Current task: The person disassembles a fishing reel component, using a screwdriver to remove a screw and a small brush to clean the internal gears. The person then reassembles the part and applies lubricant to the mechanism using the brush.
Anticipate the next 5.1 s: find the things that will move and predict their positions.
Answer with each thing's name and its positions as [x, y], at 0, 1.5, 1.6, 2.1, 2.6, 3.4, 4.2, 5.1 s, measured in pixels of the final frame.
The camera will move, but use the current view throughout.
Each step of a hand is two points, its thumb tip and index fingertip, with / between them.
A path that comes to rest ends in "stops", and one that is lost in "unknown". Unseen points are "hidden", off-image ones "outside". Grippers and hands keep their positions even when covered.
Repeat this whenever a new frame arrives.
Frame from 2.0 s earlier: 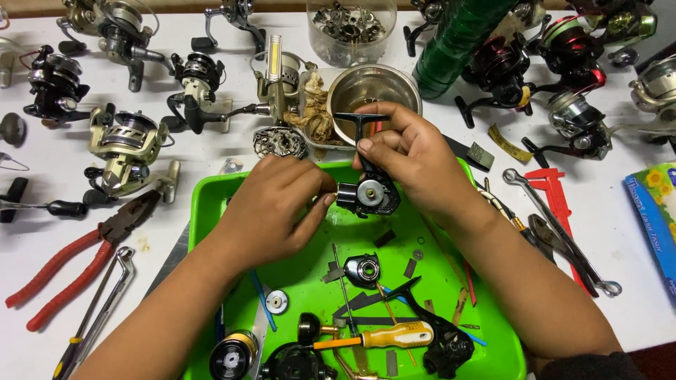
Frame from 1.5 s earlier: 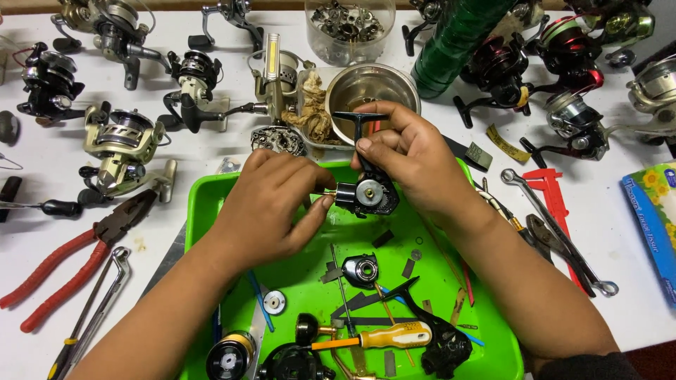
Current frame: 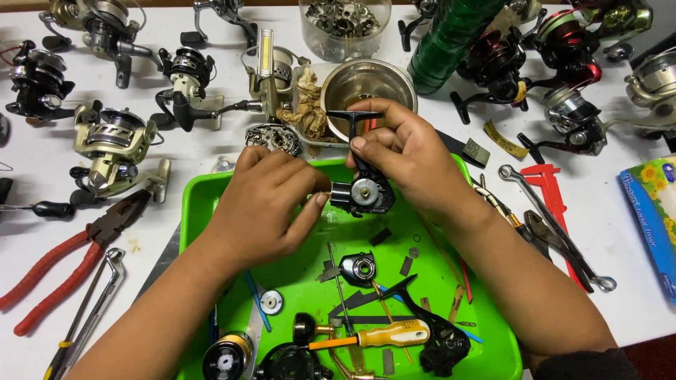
black open fishing reel body with silver gear: [365, 189] [366, 188] [366, 189] [366, 189] [366, 189] [365, 189] [380, 184] [356, 152]
left hand: [324, 194]/[319, 191] [325, 194]/[319, 189] [325, 195]/[319, 190] [326, 198]/[318, 188] [325, 194]/[321, 192] [323, 192]/[317, 189] [322, 177]/[331, 172] [332, 173]/[329, 127]
right hand: [354, 145]/[348, 114] [354, 145]/[349, 111] [355, 143]/[349, 112] [354, 144]/[348, 112] [354, 143]/[348, 113] [350, 150]/[336, 126] [363, 135]/[351, 90] [478, 260]/[471, 250]

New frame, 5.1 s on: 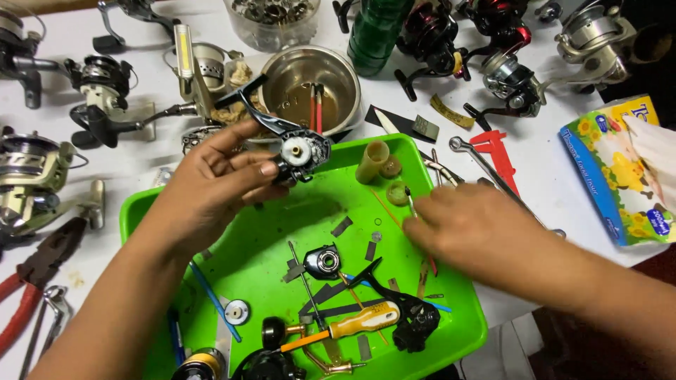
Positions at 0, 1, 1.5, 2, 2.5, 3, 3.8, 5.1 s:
small pink-handled brush: [421, 232] [410, 242] [383, 243] [415, 134] [395, 126] [402, 113] [402, 117] [196, 148]
left hand: [270, 173]/[266, 125] [276, 175]/[270, 127] [276, 174]/[269, 127] [277, 176]/[270, 130] [277, 178]/[272, 132] [276, 178]/[269, 135] [274, 175]/[269, 133] [275, 168]/[279, 133]
right hand: [434, 236]/[426, 228] [428, 244]/[426, 243] [450, 233]/[438, 224] [427, 153]/[420, 145] [414, 146]/[415, 146] [417, 136]/[415, 122] [418, 140]/[411, 126] [352, 194]/[355, 185]

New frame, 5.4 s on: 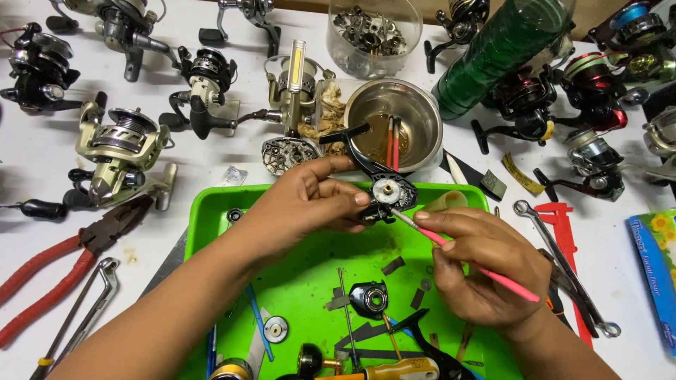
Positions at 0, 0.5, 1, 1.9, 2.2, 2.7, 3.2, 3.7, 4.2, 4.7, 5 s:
small pink-handled brush: [463, 253] [458, 256] [465, 263] [475, 248] [480, 241] [488, 230] [518, 227] [546, 205] [499, 215] [497, 210] [497, 209]
left hand: [362, 201]/[359, 162] [362, 203]/[359, 163] [364, 205]/[361, 164] [359, 198]/[362, 169] [358, 199]/[360, 171] [358, 199]/[355, 164] [359, 199]/[360, 166] [353, 193]/[350, 163] stops
right hand: [441, 259]/[446, 252] [435, 256]/[437, 252] [441, 263]/[447, 255] [449, 250]/[457, 242] [450, 242]/[465, 235] [456, 225]/[485, 219] [488, 220]/[518, 212] [532, 208]/[542, 194] [493, 222]/[487, 212] [487, 215]/[488, 207] [483, 213]/[486, 207]

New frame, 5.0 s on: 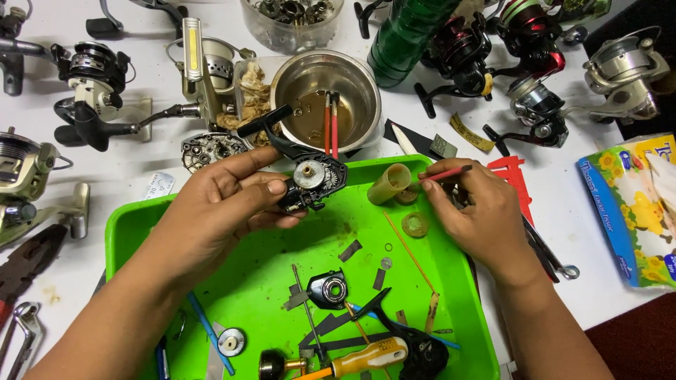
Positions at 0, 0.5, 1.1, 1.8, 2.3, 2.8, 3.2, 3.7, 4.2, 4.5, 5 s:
black open fishing reel body with silver gear: [309, 175] [309, 176] [309, 175] [315, 173] [313, 172] [312, 171] [311, 173] [315, 174] [327, 195] [320, 194] [331, 176]
small pink-handled brush: [441, 176] [440, 171] [458, 160] [449, 184] [399, 194] [397, 202] [406, 201] [435, 194] [391, 151] [377, 152] [397, 160]
left hand: [279, 187]/[280, 151] [280, 188]/[280, 153] [278, 188]/[279, 153] [282, 184]/[289, 153] [279, 180]/[290, 150] [279, 179]/[290, 150] [279, 180]/[296, 151] [283, 189]/[291, 149] [293, 206]/[306, 165] [288, 202]/[305, 162] [278, 198]/[277, 161]
right hand: [429, 182]/[431, 175] [426, 180]/[435, 174] [452, 162]/[461, 149] [422, 196]/[452, 177] [376, 199]/[391, 191] [371, 206]/[387, 204] [379, 204]/[400, 200] [403, 193]/[418, 188] [373, 207]/[355, 183] [353, 209]/[353, 199] [369, 187]/[369, 189]

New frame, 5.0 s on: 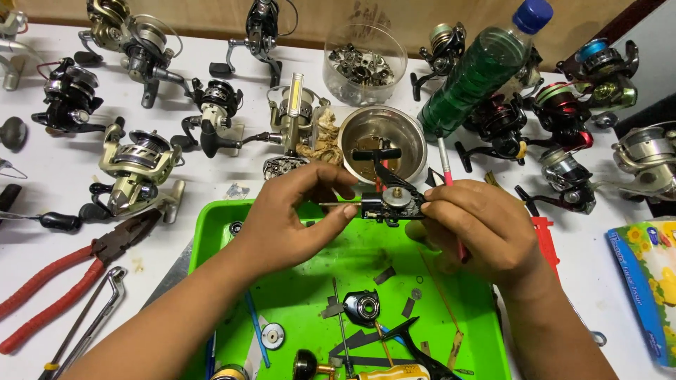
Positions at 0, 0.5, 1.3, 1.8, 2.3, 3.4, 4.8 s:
left hand: [351, 209]/[355, 181] [352, 213]/[356, 211] [349, 214]/[360, 216] [351, 211]/[362, 205] [351, 215]/[358, 207] [354, 211]/[353, 200] [367, 230]/[367, 190]
right hand: [427, 210]/[425, 212] [419, 210]/[425, 212] [423, 211]/[425, 213] [426, 220]/[425, 213] [427, 247]/[427, 214] [419, 209]/[427, 212] [414, 213]/[421, 213]

